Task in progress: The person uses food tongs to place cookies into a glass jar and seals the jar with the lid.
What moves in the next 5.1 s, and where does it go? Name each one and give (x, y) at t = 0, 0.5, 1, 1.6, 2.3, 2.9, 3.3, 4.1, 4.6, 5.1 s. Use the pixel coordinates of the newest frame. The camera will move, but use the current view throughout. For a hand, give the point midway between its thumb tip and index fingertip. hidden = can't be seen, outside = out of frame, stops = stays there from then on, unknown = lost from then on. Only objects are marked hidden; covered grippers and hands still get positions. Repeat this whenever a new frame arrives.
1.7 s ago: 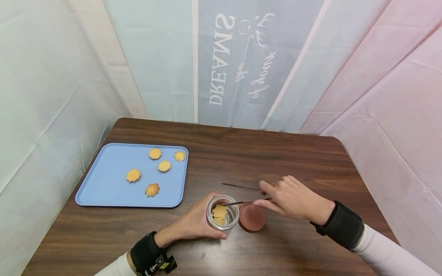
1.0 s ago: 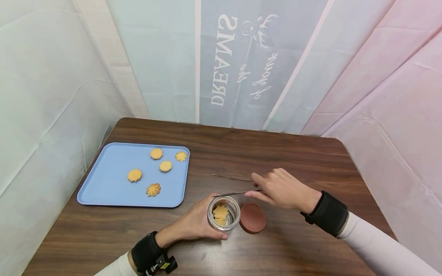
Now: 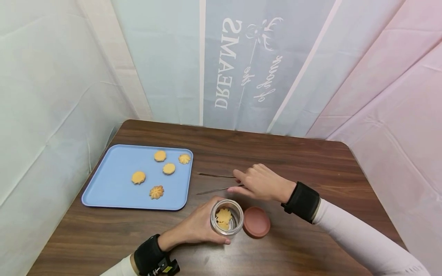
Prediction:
metal food tongs: (229, 182) (222, 183) (210, 181) (200, 181) (190, 182) (185, 183) (181, 183) stops
right hand: (240, 190) (232, 189) (221, 188) (210, 186) (200, 186) (194, 187) (190, 188) stops

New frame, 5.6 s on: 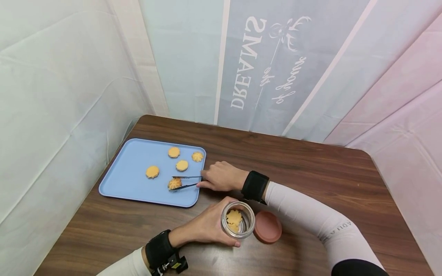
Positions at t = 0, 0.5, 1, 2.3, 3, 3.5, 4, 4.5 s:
metal food tongs: (198, 181) (204, 180) (210, 180) (227, 179) (239, 177) (250, 180) (262, 185) (271, 193)
browned flower-shaped cookie: (175, 184) (181, 182) (186, 182) (201, 179) (212, 177) (223, 179) (233, 181) (239, 190)
right hand: (206, 186) (212, 186) (218, 185) (238, 186) (252, 185) (263, 189) (276, 194) (286, 203)

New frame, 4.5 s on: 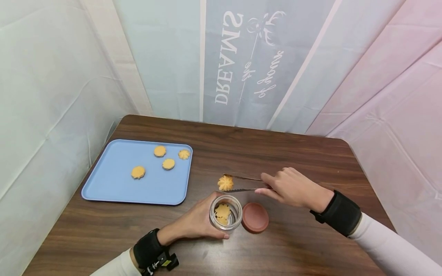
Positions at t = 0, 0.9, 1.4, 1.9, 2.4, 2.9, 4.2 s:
metal food tongs: (256, 184) (259, 204) (261, 206) (259, 201) (255, 192) (246, 183) (228, 172)
browned flower-shaped cookie: (225, 183) (226, 206) (225, 218) stops
right hand: (270, 193) (274, 211) (275, 215) (273, 209) (269, 201) (258, 193) (240, 181)

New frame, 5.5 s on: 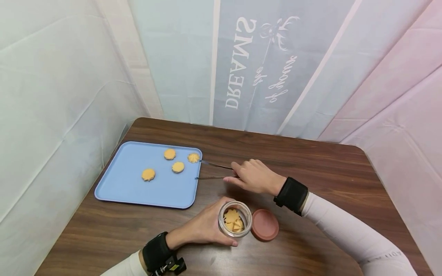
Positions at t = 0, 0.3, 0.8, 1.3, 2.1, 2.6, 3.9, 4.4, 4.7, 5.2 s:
metal food tongs: (225, 172) (224, 172) (217, 171) (211, 170) (204, 168) (200, 169) (201, 169) (203, 170) (205, 170) (208, 171)
right hand: (236, 180) (234, 179) (227, 178) (221, 177) (213, 173) (208, 174) (208, 175) (212, 176) (214, 177) (217, 178)

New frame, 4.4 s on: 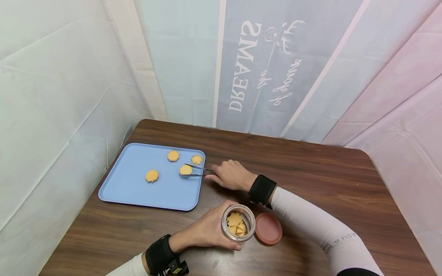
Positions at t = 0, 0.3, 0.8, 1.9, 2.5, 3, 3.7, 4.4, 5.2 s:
metal food tongs: (206, 172) (208, 173) (211, 174) (227, 178) (234, 181) (241, 182) (252, 188) (261, 193) (271, 199)
pale yellow round cookie: (186, 170) (188, 170) (190, 171) (203, 174) (209, 176) (217, 177) (226, 182) (233, 186) (241, 192)
right hand: (215, 178) (217, 179) (220, 181) (237, 186) (244, 189) (252, 191) (263, 198) (272, 203) (285, 210)

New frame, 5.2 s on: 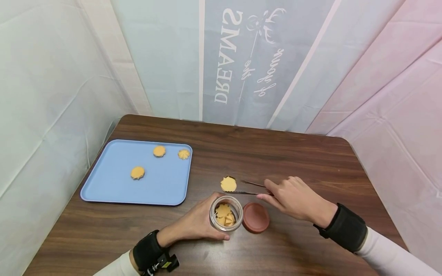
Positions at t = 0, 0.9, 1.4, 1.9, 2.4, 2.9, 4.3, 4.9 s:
metal food tongs: (258, 189) (261, 205) (264, 206) (262, 199) (255, 189) (242, 178) (213, 161) (205, 155)
pale yellow round cookie: (229, 184) (229, 201) (219, 218) stops
right hand: (271, 199) (276, 215) (277, 216) (274, 209) (267, 200) (255, 189) (223, 167) (215, 162)

